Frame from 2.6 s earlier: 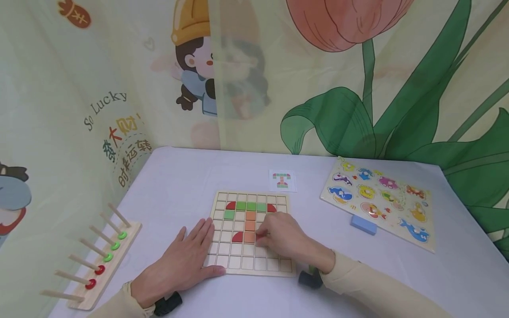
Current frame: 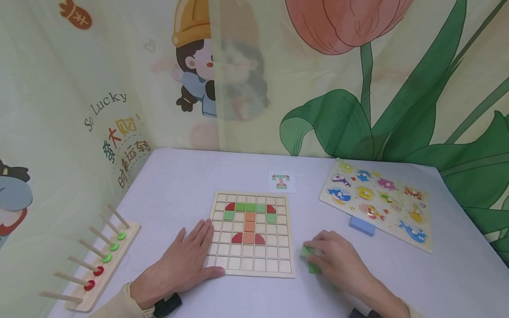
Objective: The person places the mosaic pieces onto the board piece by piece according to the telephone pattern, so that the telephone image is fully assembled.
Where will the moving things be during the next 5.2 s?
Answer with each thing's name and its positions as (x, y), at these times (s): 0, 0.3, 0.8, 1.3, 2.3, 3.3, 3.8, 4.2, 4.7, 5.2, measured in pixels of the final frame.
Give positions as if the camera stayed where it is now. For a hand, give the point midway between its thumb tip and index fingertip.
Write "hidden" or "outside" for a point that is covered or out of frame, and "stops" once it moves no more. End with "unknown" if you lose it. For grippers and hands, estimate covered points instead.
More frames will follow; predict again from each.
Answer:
green square mosaic tile: (306, 252) (271, 250) (246, 243) (237, 249) stops
green square mosaic tile: (338, 286) (338, 286) (338, 286) (338, 286) (338, 286) (338, 286) (338, 286) (336, 280) (333, 277) (331, 273)
right hand: (302, 254) (270, 252) (242, 248) (233, 250) (232, 252) (297, 253) (332, 271) (333, 284) (330, 282) (328, 280)

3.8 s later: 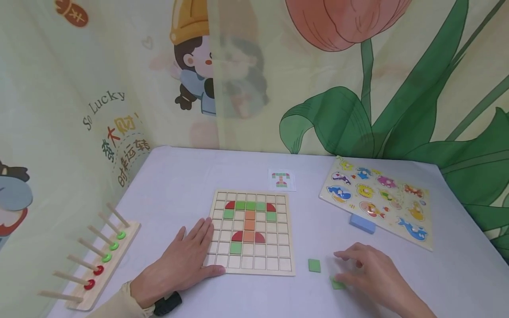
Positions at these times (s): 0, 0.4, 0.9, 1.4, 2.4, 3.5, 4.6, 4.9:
green square mosaic tile: (337, 284) (336, 278) (333, 275) (331, 271) (266, 248) (247, 249) stops
right hand: (332, 269) (333, 282) (330, 281) (329, 278) (262, 251) (245, 252) (293, 253) (309, 265)

